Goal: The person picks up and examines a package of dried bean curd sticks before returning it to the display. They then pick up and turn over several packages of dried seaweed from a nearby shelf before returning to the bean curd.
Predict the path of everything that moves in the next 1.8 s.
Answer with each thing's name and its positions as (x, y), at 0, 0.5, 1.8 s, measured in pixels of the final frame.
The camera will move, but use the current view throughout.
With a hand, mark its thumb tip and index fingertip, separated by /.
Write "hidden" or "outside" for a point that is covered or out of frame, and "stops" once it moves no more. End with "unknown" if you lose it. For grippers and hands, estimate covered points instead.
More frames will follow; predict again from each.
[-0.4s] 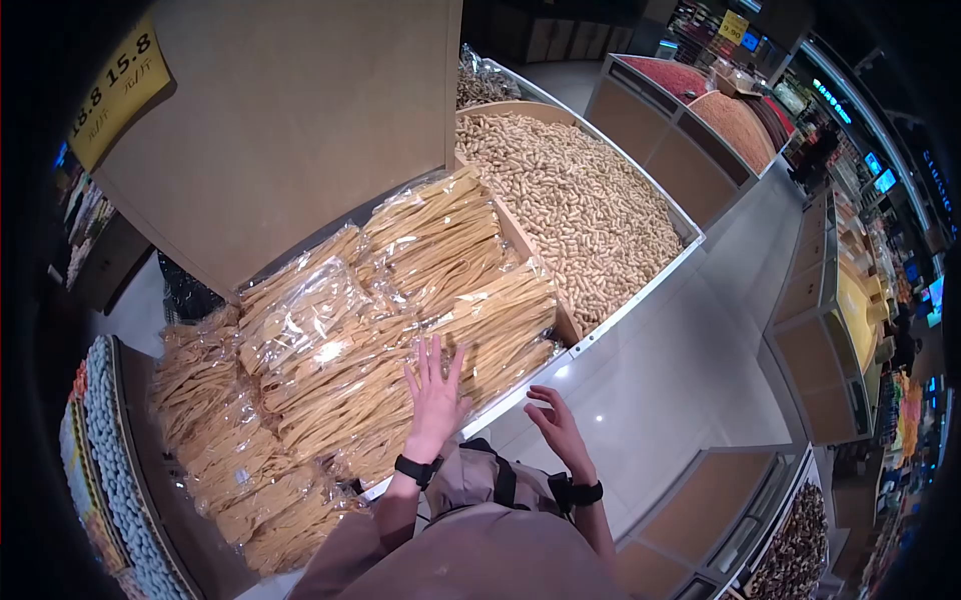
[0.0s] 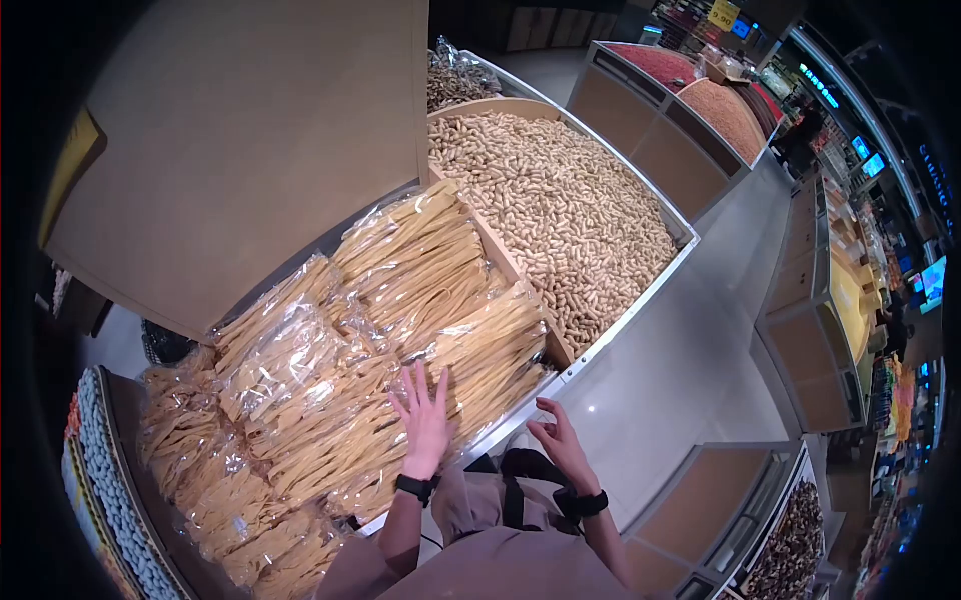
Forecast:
left hand: (454, 425)/(446, 370) (489, 380)/(471, 326) (557, 363)/(565, 316)
right hand: (530, 423)/(538, 401) (552, 375)/(550, 358) (578, 353)/(556, 310)

